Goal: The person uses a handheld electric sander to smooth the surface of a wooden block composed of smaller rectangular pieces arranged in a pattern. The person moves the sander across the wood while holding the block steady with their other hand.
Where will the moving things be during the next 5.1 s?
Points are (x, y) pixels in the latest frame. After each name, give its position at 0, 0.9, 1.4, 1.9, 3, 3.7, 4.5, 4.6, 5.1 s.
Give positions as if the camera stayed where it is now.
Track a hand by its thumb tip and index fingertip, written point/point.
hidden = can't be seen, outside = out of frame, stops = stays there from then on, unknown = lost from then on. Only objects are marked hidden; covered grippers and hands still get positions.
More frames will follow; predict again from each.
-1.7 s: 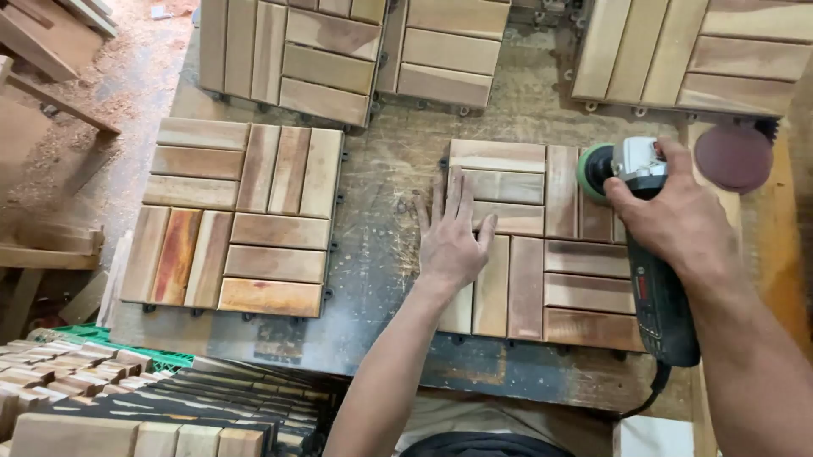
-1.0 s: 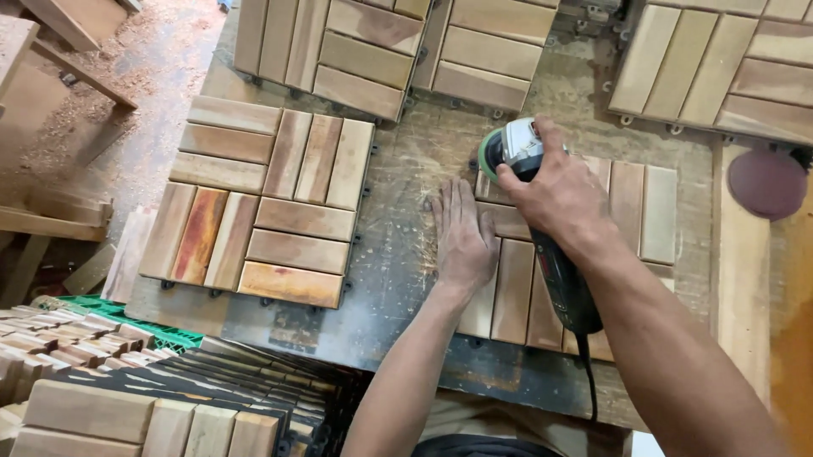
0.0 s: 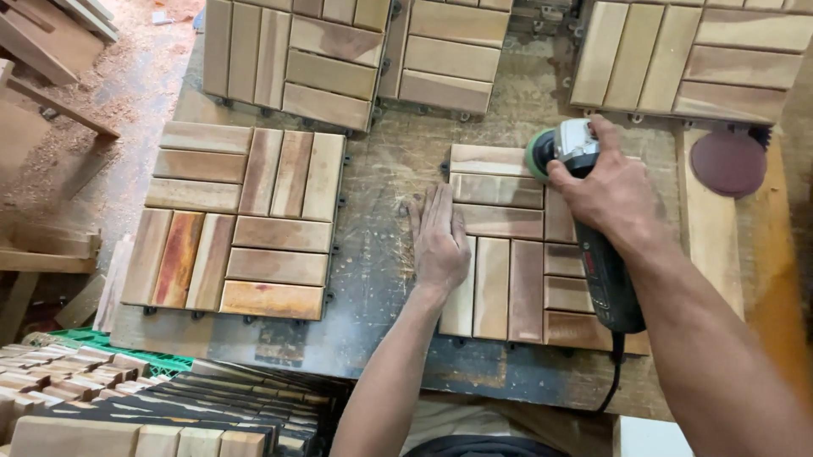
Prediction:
handheld electric sander with green pad: (592, 218) (578, 225) (668, 246) (664, 236) (661, 252) (655, 244) (651, 240) (659, 240) (649, 245)
left hand: (459, 215)/(449, 186) (458, 215)/(449, 188) (555, 146)/(546, 151) (558, 156)/(560, 153) (533, 153)/(565, 156) (542, 157)/(546, 155) (552, 141)/(540, 152) (535, 114)/(532, 132) (559, 146)/(554, 153)
right hand: (552, 168)/(594, 125) (539, 169)/(578, 126) (637, 188)/(686, 150) (626, 181)/(671, 141) (622, 202)/(665, 160) (618, 191)/(661, 149) (614, 191)/(659, 146) (621, 188)/(667, 147) (611, 196)/(657, 151)

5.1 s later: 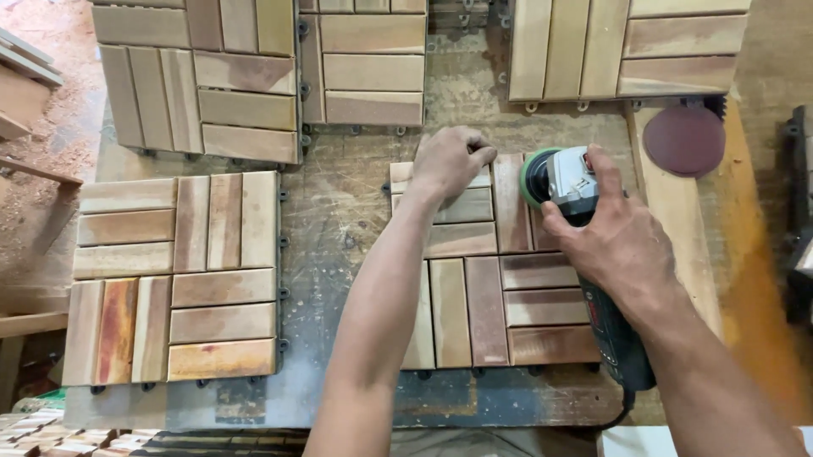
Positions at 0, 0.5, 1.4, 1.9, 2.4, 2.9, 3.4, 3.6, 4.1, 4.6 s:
handheld electric sander with green pad: (596, 253) (595, 251) (571, 236) (547, 243) (551, 243) (562, 266) (569, 289) (577, 290) (593, 286) (591, 275)
left hand: (497, 150)/(495, 157) (458, 209)/(437, 166) (457, 243)/(412, 202) (454, 242)/(412, 199) (455, 241)/(415, 199) (454, 241)/(415, 200) (451, 240)/(412, 196) (476, 262)/(416, 195) (472, 291)/(474, 269) (485, 302)/(467, 261)
right hand: (548, 206)/(593, 148) (544, 204)/(582, 148) (515, 189)/(550, 137) (486, 205)/(522, 147) (498, 198)/(535, 143) (506, 225)/(543, 168) (515, 247)/(548, 184) (526, 249)/(560, 193) (542, 242)/(581, 188) (540, 232)/(576, 177)

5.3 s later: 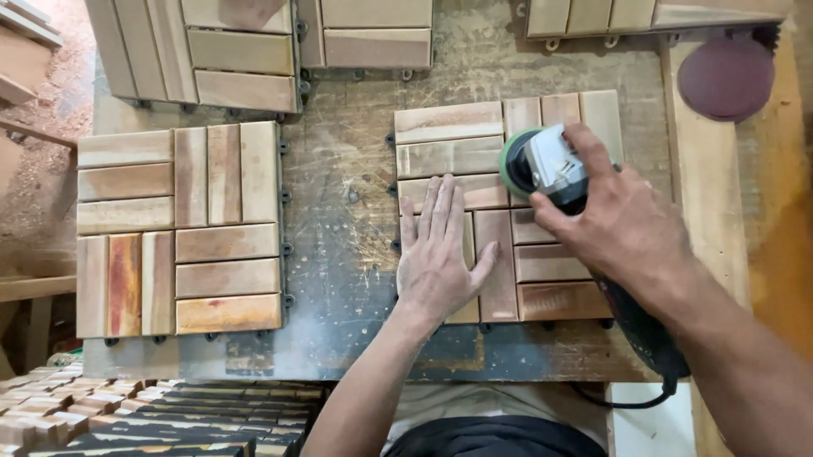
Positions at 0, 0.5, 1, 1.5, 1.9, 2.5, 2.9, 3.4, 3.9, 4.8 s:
handheld electric sander with green pad: (592, 236) (596, 250) (617, 163) (550, 164) (617, 159) (654, 186) (591, 224) (593, 218) (592, 215) (540, 178)
right hand: (533, 199)/(572, 126) (541, 220)/(578, 142) (568, 115)/(626, 52) (495, 117)/(537, 54) (564, 104)/(621, 42) (610, 126)/(670, 72) (538, 176)/(581, 111) (539, 173)/(580, 108) (538, 173)/(580, 103) (485, 135)/(518, 70)

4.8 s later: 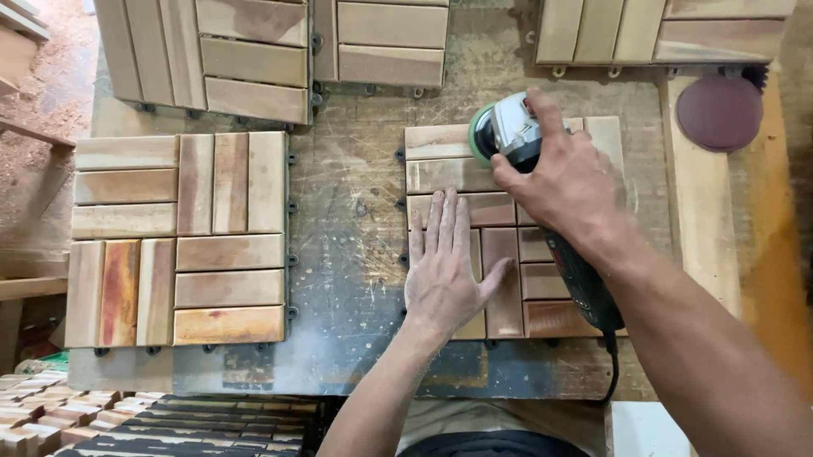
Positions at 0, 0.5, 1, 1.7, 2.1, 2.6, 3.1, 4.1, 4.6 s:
handheld electric sander with green pad: (549, 201) (635, 185) (560, 189) (472, 214) (472, 212) (546, 195) (649, 204) (631, 296) (577, 289)
left hand: (508, 260)/(461, 198) (509, 258)/(461, 197) (505, 257)/(466, 201) (436, 255)/(430, 259) (442, 257)/(433, 254) (442, 255)/(438, 252) (466, 248)/(442, 198) (452, 233)/(437, 198) (443, 239)/(431, 202)
right hand: (497, 156)/(530, 96) (591, 130)/(647, 80) (510, 143)/(552, 82) (410, 179)/(434, 111) (415, 179)/(443, 113) (489, 155)/(520, 95) (604, 150)/(654, 96) (583, 247)/(626, 184) (520, 251)/(557, 184)

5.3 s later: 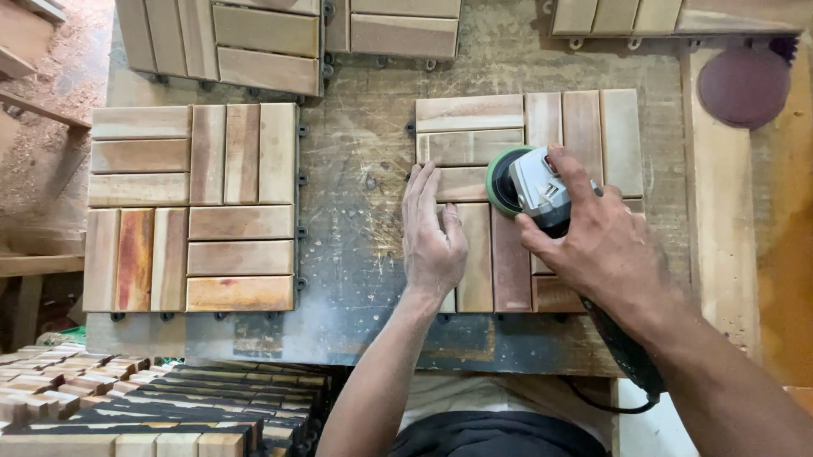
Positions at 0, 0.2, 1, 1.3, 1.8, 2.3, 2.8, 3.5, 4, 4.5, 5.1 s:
handheld electric sander with green pad: (577, 255) (575, 259) (603, 218) (645, 189) (542, 217) (512, 218) (655, 189) (615, 295) (591, 278) (584, 337) (588, 345)
left hand: (446, 208)/(436, 168) (448, 208)/(437, 168) (454, 210)/(442, 170) (455, 206)/(442, 171) (438, 207)/(406, 167) (437, 210)/(394, 169) (475, 203)/(430, 156) (454, 206)/(427, 162) (435, 201)/(414, 165) (416, 199)/(409, 167) (418, 199)/(410, 168)
right hand: (519, 221)/(553, 153) (514, 231)/(545, 156) (549, 174)/(592, 110) (603, 134)/(660, 78) (482, 180)/(513, 114) (447, 179)/(476, 118) (606, 136)/(652, 76) (558, 255)/(599, 182) (534, 248)/(566, 171) (530, 332)/(550, 242) (532, 344)/(548, 251)

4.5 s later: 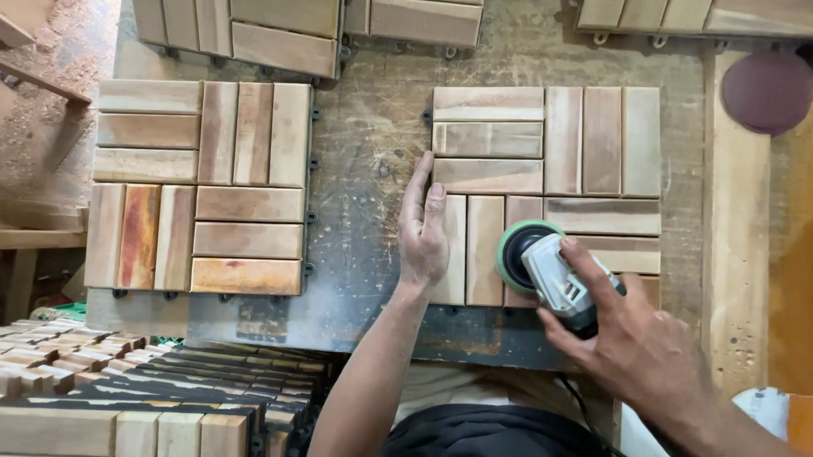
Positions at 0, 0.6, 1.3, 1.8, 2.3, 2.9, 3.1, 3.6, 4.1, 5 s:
handheld electric sander with green pad: (598, 335) (601, 344) (595, 350) (602, 264) (609, 329) (636, 328) (655, 315) (727, 319) (694, 290) (678, 290)
left hand: (435, 187)/(429, 155) (438, 188)/(429, 156) (439, 188)/(434, 156) (441, 188)/(434, 156) (442, 187)/(439, 158) (473, 194)/(452, 160) (494, 204)/(463, 156) (513, 212)/(480, 156) (521, 182)/(516, 136) (513, 173)/(509, 137)
right hand: (542, 328)/(568, 238) (544, 340)/(565, 248) (536, 345)/(550, 260) (540, 240)/(567, 158) (550, 319)/(577, 228) (573, 306)/(611, 217) (592, 289)/(639, 203) (682, 267)/(736, 206) (652, 225)/(709, 178) (635, 226)/(691, 179)

